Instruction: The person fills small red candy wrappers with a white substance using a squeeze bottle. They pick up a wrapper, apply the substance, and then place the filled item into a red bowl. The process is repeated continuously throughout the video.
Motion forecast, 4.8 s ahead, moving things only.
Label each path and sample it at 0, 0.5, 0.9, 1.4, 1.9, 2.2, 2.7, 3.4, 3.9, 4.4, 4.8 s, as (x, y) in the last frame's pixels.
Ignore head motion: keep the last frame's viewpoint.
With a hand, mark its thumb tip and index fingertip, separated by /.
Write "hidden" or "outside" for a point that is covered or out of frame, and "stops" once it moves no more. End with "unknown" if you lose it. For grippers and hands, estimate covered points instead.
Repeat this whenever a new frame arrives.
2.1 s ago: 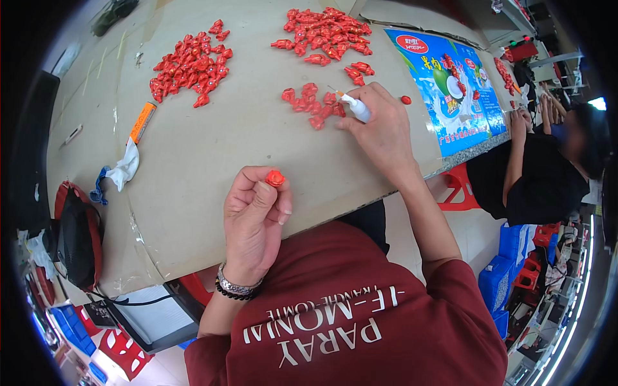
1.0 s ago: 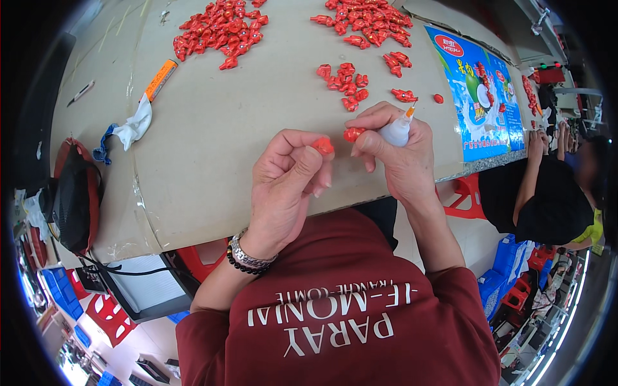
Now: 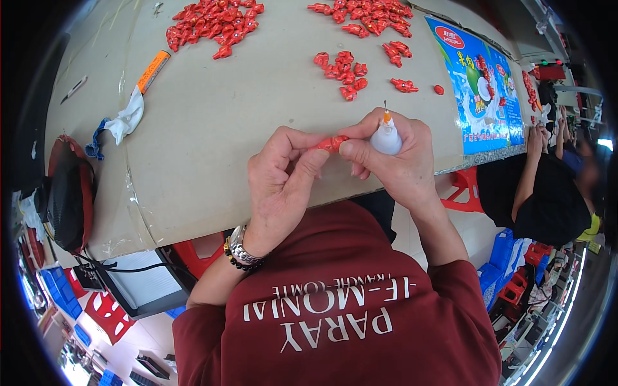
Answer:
white squeeze bottle with orange tip: (386, 137) (382, 141) (373, 144) (372, 136) (372, 129) (376, 133) (376, 139) (378, 148) (378, 146) (426, 70) (434, 77)
red tapered piece: (326, 145) (329, 153) (326, 151) (324, 140) (325, 131) (315, 130) (321, 142) (326, 145) (320, 143) (390, 68) (382, 69)
short red rounded piece: (339, 143) (337, 150) (332, 148) (331, 138) (334, 129) (328, 125) (330, 142) (332, 147) (333, 145) (398, 70) (393, 74)
left hand: (320, 149)/(321, 144) (324, 153)/(319, 152) (321, 153)/(318, 154) (316, 143)/(316, 149) (317, 134)/(318, 134) (303, 127)/(309, 130) (316, 132)/(312, 148) (323, 139)/(319, 152) (312, 138)/(320, 142) (264, 128)/(256, 96) (259, 38)/(245, 5)
right hand: (343, 145)/(347, 139) (337, 152)/(341, 148) (331, 151)/(337, 150) (333, 139)/(337, 140) (336, 134)/(331, 122) (338, 135)/(334, 110) (337, 138)/(341, 143) (336, 146)/(345, 151) (340, 144)/(344, 144) (405, 72)/(409, 72) (414, 75)/(416, 64)

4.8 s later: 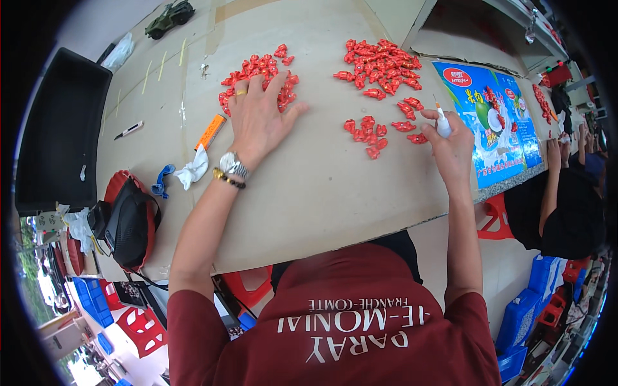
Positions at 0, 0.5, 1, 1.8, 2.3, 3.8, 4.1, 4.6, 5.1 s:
white squeeze bottle with orange tip: (443, 124) (441, 149) (425, 162) (421, 173) (418, 173) (422, 177) (427, 188) (405, 197) (397, 197)
cluster of red pieces: (266, 96) (296, 146) (283, 158) (293, 147) stops
left hand: (298, 106)/(282, 76) (308, 164)/(308, 138) (292, 199)/(264, 169) (309, 183)/(293, 174) (268, 161)/(257, 168) (328, 177)/(348, 177) (330, 174)/(346, 182) (331, 175)/(351, 190) (334, 177)/(352, 190)
right hand: (426, 126)/(428, 115) (416, 147)/(416, 134) (396, 163)/(396, 149) (391, 175)/(391, 161) (385, 178)/(386, 162) (416, 187)/(440, 163) (427, 200)/(441, 178) (401, 210)/(416, 196) (394, 211)/(407, 200)

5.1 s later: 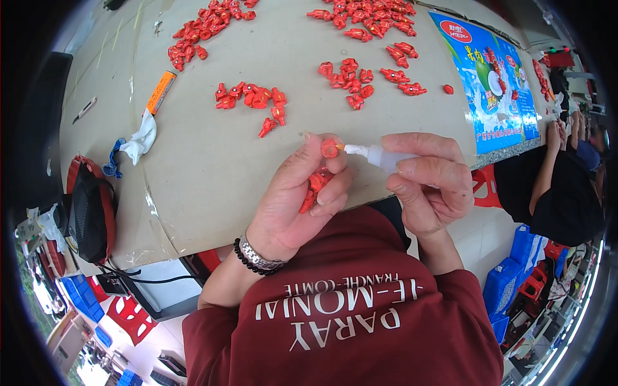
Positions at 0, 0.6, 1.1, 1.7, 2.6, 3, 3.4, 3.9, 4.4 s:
white squeeze bottle with orange tip: (391, 159) (399, 156) (406, 160) (404, 158) (481, 105) (488, 103) (464, 102) (416, 100) (419, 136)
red tapered piece: (329, 148) (331, 144) (327, 141) (329, 144) (328, 149) (330, 149) (333, 148) (328, 147) (340, 141)
short red rounded piece: hidden hidden hidden hidden hidden hidden hidden (379, 94) (375, 124)
left hand: (304, 132)/(329, 149) (309, 136)/(333, 138) (310, 140)/(325, 132) (314, 142)/(326, 135) (310, 144)/(328, 141) (315, 148)/(331, 141) (318, 151)/(334, 140) (311, 148)/(329, 139) (324, 139)/(343, 136)
right hand: (386, 178)/(405, 164) (393, 177)/(416, 163) (403, 178)/(428, 168) (398, 178)/(424, 166) (467, 106)/(477, 86) (469, 94)/(469, 89) (439, 96)/(437, 81) (386, 95)/(386, 90) (388, 123)/(387, 125)

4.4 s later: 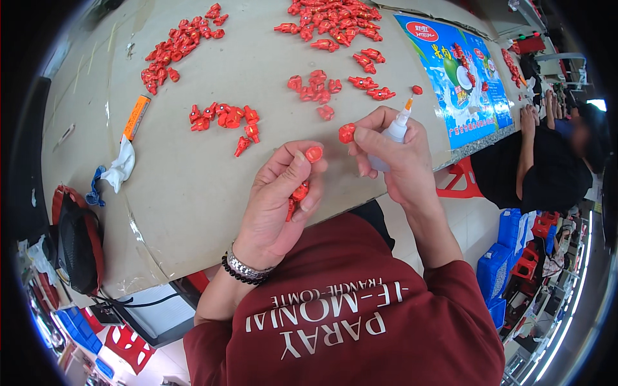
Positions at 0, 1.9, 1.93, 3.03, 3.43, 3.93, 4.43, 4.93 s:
white squeeze bottle with orange tip: (390, 140) (367, 174) (367, 172) (370, 182) (400, 130) (387, 70) (372, 153) (351, 91)
small bunch of red pieces: (296, 198) (281, 187) (280, 187) (282, 199) (265, 180) (274, 194) (285, 202) (284, 201)
red tapered piece: (314, 153) (313, 165) (312, 164) (317, 170) (335, 118) (349, 73) stops
short red rounded piece: (347, 133) (323, 161) (322, 159) (327, 171) (354, 116) (360, 68) (359, 73) (359, 73)
red tapered piece: hidden hidden hidden hidden hidden (276, 160) (298, 170) (298, 166)
left hand: (298, 153)/(316, 148) (311, 171)/(311, 166) (310, 171)/(308, 165) (311, 175)/(307, 170) (292, 162)/(284, 136) (272, 160)/(296, 140) (287, 170)/(308, 159) (285, 166)/(311, 158)
right hand: (359, 131)/(358, 133) (328, 170)/(332, 161) (329, 167)/(330, 158) (327, 179)/(329, 165) (357, 124)/(358, 113) (367, 72)/(376, 61) (343, 144)/(338, 124) (350, 97)/(344, 77)

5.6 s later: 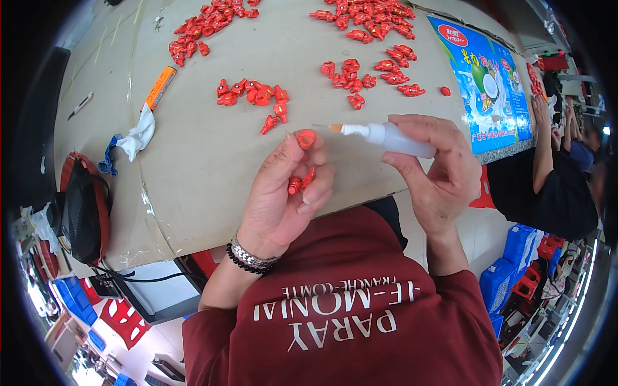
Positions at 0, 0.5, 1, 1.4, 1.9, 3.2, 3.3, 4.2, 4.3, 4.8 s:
white squeeze bottle with orange tip: (398, 139) (377, 149) (375, 147) (376, 147) hidden (386, 147) (384, 147) (394, 80) (382, 84) (408, 100)
small bunch of red pieces: (301, 181) (304, 184) (303, 184) (303, 184) (300, 181) (285, 159) (284, 159) (293, 191) (294, 191) (291, 163)
red tapered piece: (306, 139) (307, 143) (306, 144) (307, 144) (312, 143) (305, 142) (305, 142) (307, 150) (308, 151) (314, 145)
short red rounded piece: hidden hidden hidden hidden hidden hidden hidden (367, 81) (367, 81) (380, 97)
left hand: (285, 134)/(313, 141) (279, 132)/(313, 154) (280, 132)/(314, 160) (279, 132)/(314, 158) (295, 142)/(314, 142) (299, 148)/(301, 134) (300, 149)/(300, 134) (294, 153)/(303, 152) (294, 153)/(303, 151) (302, 149)/(312, 142)
right hand: (389, 151)/(402, 124) (379, 158)/(391, 141) stops

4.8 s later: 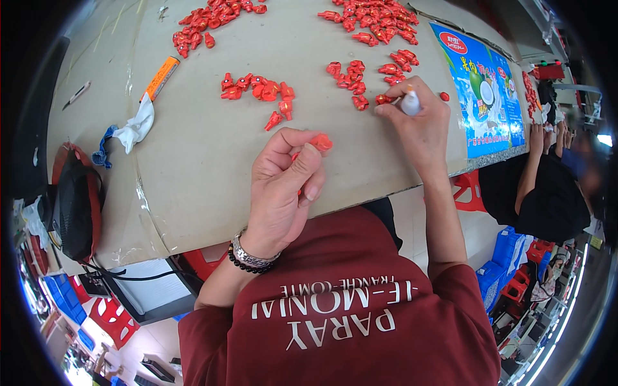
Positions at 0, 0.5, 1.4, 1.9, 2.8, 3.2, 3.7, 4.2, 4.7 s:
white squeeze bottle with orange tip: (410, 103) (407, 138) (395, 150) (389, 157) (382, 168) (392, 158) (389, 166) (388, 184) (374, 168)
small bunch of red pieces: (296, 159) (305, 187) (302, 165) (302, 171) (302, 174) (308, 177) (299, 166) (304, 167) (290, 154)
red tapered piece: (321, 143) (324, 144) (334, 151) (333, 159) (332, 160) (343, 155) (335, 153) (336, 156) (315, 143)
short red rounded piece: (383, 99) (360, 133) (346, 148) (343, 155) (339, 157) (357, 150) (349, 155) (345, 159) (338, 142)
left hand: (308, 146)/(318, 139) (310, 147)/(320, 141) (326, 156)/(330, 154) (330, 163)/(330, 160) (329, 163)/(330, 161) (334, 158)/(332, 149) (324, 156)/(327, 149) (328, 160)/(331, 155) (309, 143)/(309, 123)
right hand: (380, 107)/(391, 97) (366, 133)/(367, 122) (355, 150)/(360, 144) (345, 162)/(354, 157) (341, 168)/(346, 159) (349, 162)/(358, 139) (346, 165)/(356, 150) (344, 167)/(354, 158) (348, 150)/(359, 139)

